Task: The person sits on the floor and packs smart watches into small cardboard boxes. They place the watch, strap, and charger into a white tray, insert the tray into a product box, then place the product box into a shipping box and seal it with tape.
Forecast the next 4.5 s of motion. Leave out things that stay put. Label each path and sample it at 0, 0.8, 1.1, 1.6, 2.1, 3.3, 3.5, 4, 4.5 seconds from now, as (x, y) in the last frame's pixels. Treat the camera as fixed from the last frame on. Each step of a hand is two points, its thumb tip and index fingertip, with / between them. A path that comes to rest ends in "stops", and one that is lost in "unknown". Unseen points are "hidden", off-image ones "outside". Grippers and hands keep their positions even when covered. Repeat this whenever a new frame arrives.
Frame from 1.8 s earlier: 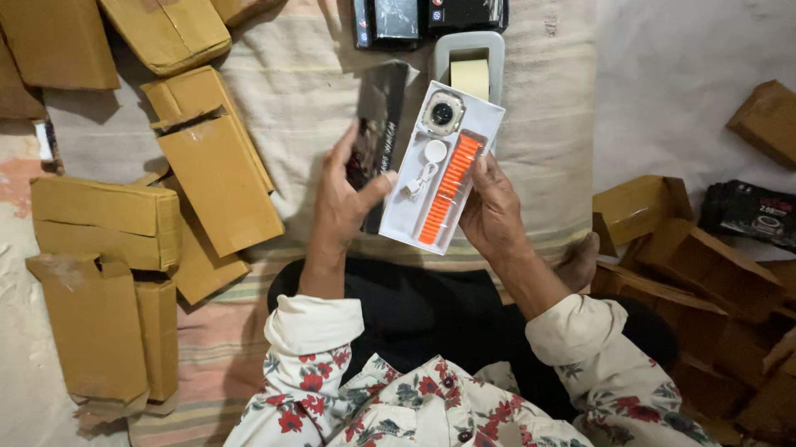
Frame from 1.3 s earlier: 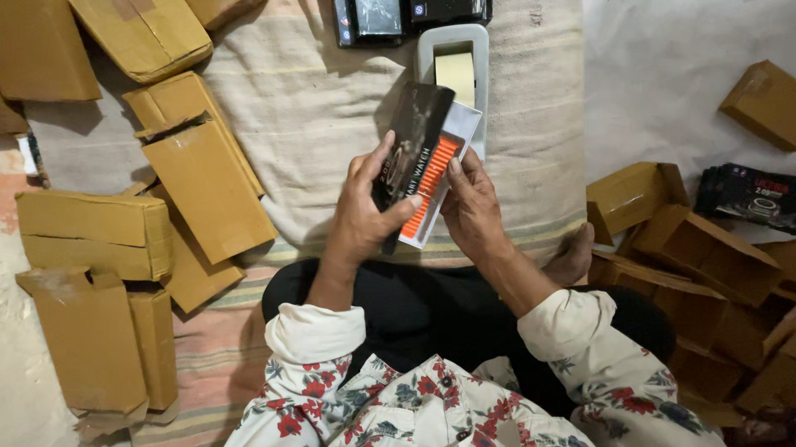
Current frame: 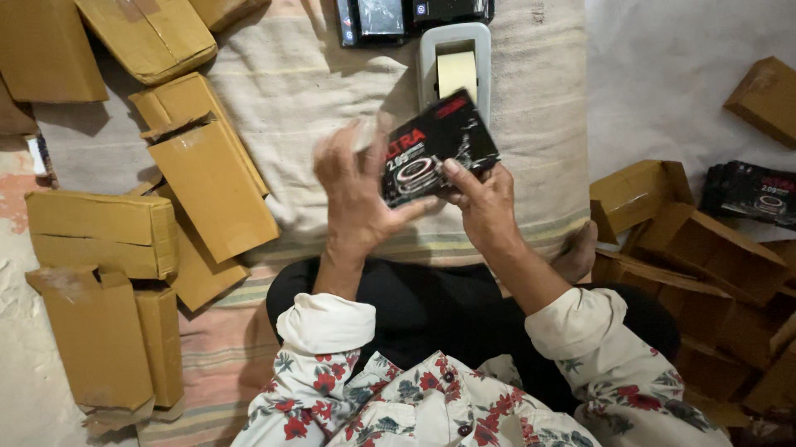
black ULTRA watch box lid: (435, 149) (393, 177) (368, 193) (358, 122) stops
brown cardboard shipping box: (214, 189) (214, 189) (214, 189) (214, 189) (216, 177) (416, 213) (417, 213) (418, 216) (401, 211)
left hand: (432, 205)/(381, 123) (353, 156)/(360, 158) (351, 141)/(358, 162) (307, 133)/(273, 127) (258, 163)/(153, 149) (381, 179)/(391, 162) (395, 193)/(396, 172) (387, 171)/(402, 167) (342, 167)/(368, 156)
right hand: (452, 164)/(452, 152) (418, 206)/(417, 184) (396, 209)/(395, 198) (398, 209)/(399, 223) (380, 249)/(395, 262) (458, 150)/(434, 160) (462, 147)/(436, 155) (461, 144)/(444, 172) (459, 151)/(439, 140)

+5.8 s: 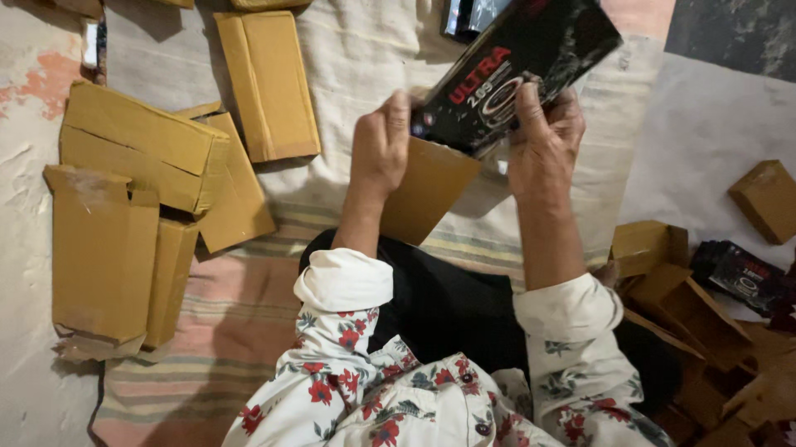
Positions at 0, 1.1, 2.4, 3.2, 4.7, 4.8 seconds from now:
brown cardboard shipping box: (425, 186) (445, 198) (445, 202) (449, 212) (473, 239) (474, 250)
left hand: (397, 94)/(417, 109) (453, 119)/(452, 127) (455, 123)/(450, 128) (469, 151)/(455, 147) (509, 195)/(502, 179) (516, 216)/(510, 198)
right hand: (523, 80)/(532, 64) (483, 143)/(482, 141) (498, 134)/(483, 135) (506, 143)/(479, 130) (556, 146)/(554, 152) (556, 144)/(554, 149)

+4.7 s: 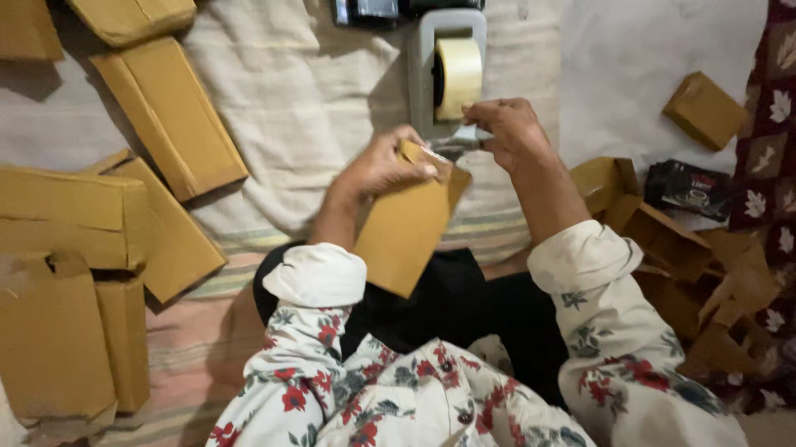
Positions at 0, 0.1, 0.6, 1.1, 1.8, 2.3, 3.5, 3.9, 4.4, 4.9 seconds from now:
brown cardboard shipping box: (408, 223) (414, 233) (424, 227) (365, 208) (334, 186) (335, 113) (383, 118) (369, 113) (356, 120) (390, 198)
strip of clear tape: (465, 129) (463, 129) (460, 134) (460, 143) (452, 156) (444, 184) (359, 112) (334, 111) hidden hidden
left hand: (428, 171)/(421, 155) (443, 189)/(435, 171) (449, 189)/(442, 171) (368, 155)/(356, 135) (332, 123)/(316, 109) (340, 107)/(249, 60) (355, 149)/(348, 98) (320, 143)/(320, 93) (316, 118)/(300, 84) (332, 196)/(312, 183)
right hand: (466, 107)/(468, 113) (467, 105)/(467, 110) (470, 130)/(472, 137) (464, 157)/(467, 176) (453, 159)/(455, 179) (443, 179)/(446, 195) (356, 121)/(366, 140) (338, 119)/(350, 129) (348, 170)/(371, 162) (407, 234)/(417, 219)

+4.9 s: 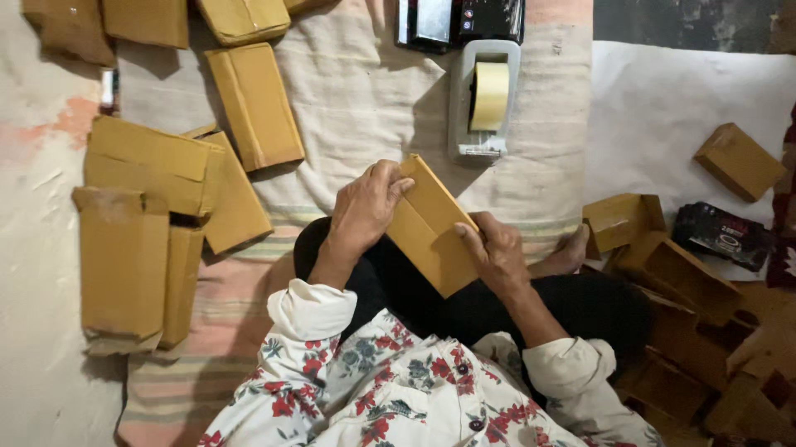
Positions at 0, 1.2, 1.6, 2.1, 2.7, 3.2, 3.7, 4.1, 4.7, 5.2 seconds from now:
brown cardboard shipping box: (432, 226) (391, 274) (391, 271) (473, 222) (654, 169) stops
black ULTRA watch box lid: (491, 19) (491, 19) (491, 19) (491, 19) (491, 19) (443, 50) (404, 76) (377, 93) (392, 107) (391, 105)
white tray with watch and orange strap: hidden hidden hidden hidden hidden hidden hidden (419, 99) (405, 120) (402, 112)
left hand: (409, 176)/(395, 166) (346, 264)/(337, 265) (344, 270)/(338, 272) (355, 277)/(366, 266) (391, 224)/(385, 228) (393, 121)/(387, 133) (401, 104)/(402, 126) (389, 104)/(388, 103) (399, 128)/(392, 122) (401, 129)/(394, 127)
right hand: (459, 221)/(467, 214) (434, 271)/(445, 279) (444, 274)/(452, 282) (539, 313)/(536, 282) (551, 219)/(542, 234) (486, 56)/(510, 25) (510, 28)/(553, 1) (460, 130)/(426, 127) (410, 147)/(417, 140) (411, 150)/(409, 136)

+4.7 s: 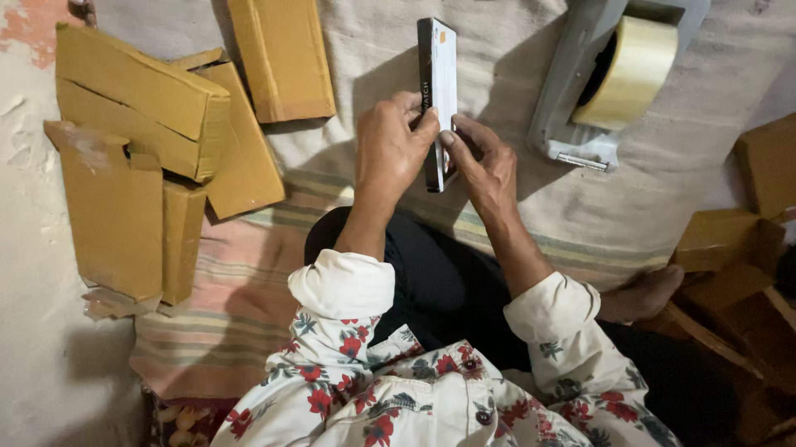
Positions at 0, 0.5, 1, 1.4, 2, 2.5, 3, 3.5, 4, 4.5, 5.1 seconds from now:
black ULTRA watch box lid: (428, 99) (427, 96) (413, 103) (400, 94) (390, 90) (401, 94) (403, 76) (423, 118) stops
white tray with watch and orange strap: (445, 93) (442, 85) (473, 100) (471, 102) (511, 91) (541, 87) (555, 133) (539, 121) (547, 137) (525, 119) (585, 82)
left hand: (434, 110)/(425, 96) (437, 114)/(427, 104) (405, 105)/(395, 90) (384, 83)/(350, 47) (470, 109)/(464, 80) (418, 101)/(344, 66) (407, 98)/(392, 90) (442, 91)/(464, 109) (451, 93)/(470, 114) (427, 89)/(462, 99) (458, 103)/(498, 99)
right hand: (446, 135)/(457, 118) (446, 141)/(447, 121) (512, 128)/(503, 143) (493, 133)/(498, 126) (508, 142)/(506, 132) (509, 142)/(519, 124) (531, 203)/(545, 165) (492, 190)/(496, 191) (431, 162)/(500, 66) (529, 130)/(637, 63) (577, 131)/(636, 101)

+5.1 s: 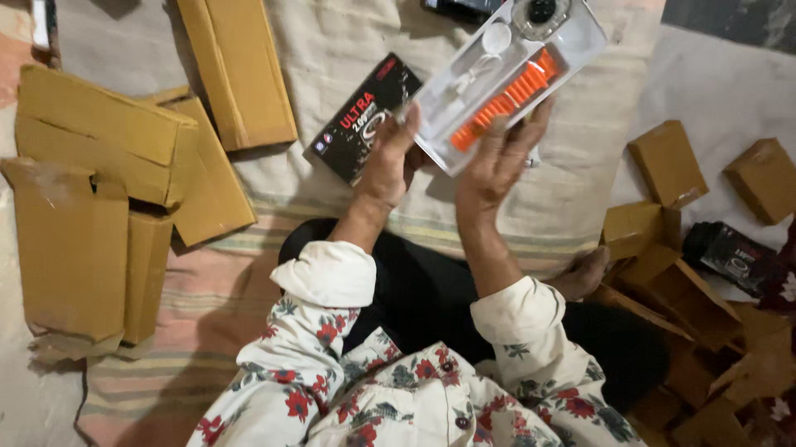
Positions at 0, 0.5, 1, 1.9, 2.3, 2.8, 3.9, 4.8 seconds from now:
black ULTRA watch box lid: (367, 120) (367, 120) (367, 120) (367, 120) (367, 120) (367, 120) (383, 115) (457, 159)
white tray with watch and orange strap: (504, 77) (467, 141) (497, 128) (516, 127) (488, 127) (447, 189) (511, 113) (464, 191)
left hand: (400, 101)/(436, 98) (408, 98)/(441, 104) (410, 107)/(435, 133) (472, 131)/(453, 110) (483, 158)/(394, 84) (457, 138)/(446, 135) (370, 92)/(349, 91) (438, 112)/(429, 128)
right hand: (503, 118)/(548, 91) (499, 122)/(484, 98) (430, 123)/(467, 70) (593, 134)/(572, 149) (552, 150)/(537, 148) (500, 162)/(504, 165) (520, 145)/(513, 138) (469, 181)/(460, 168)

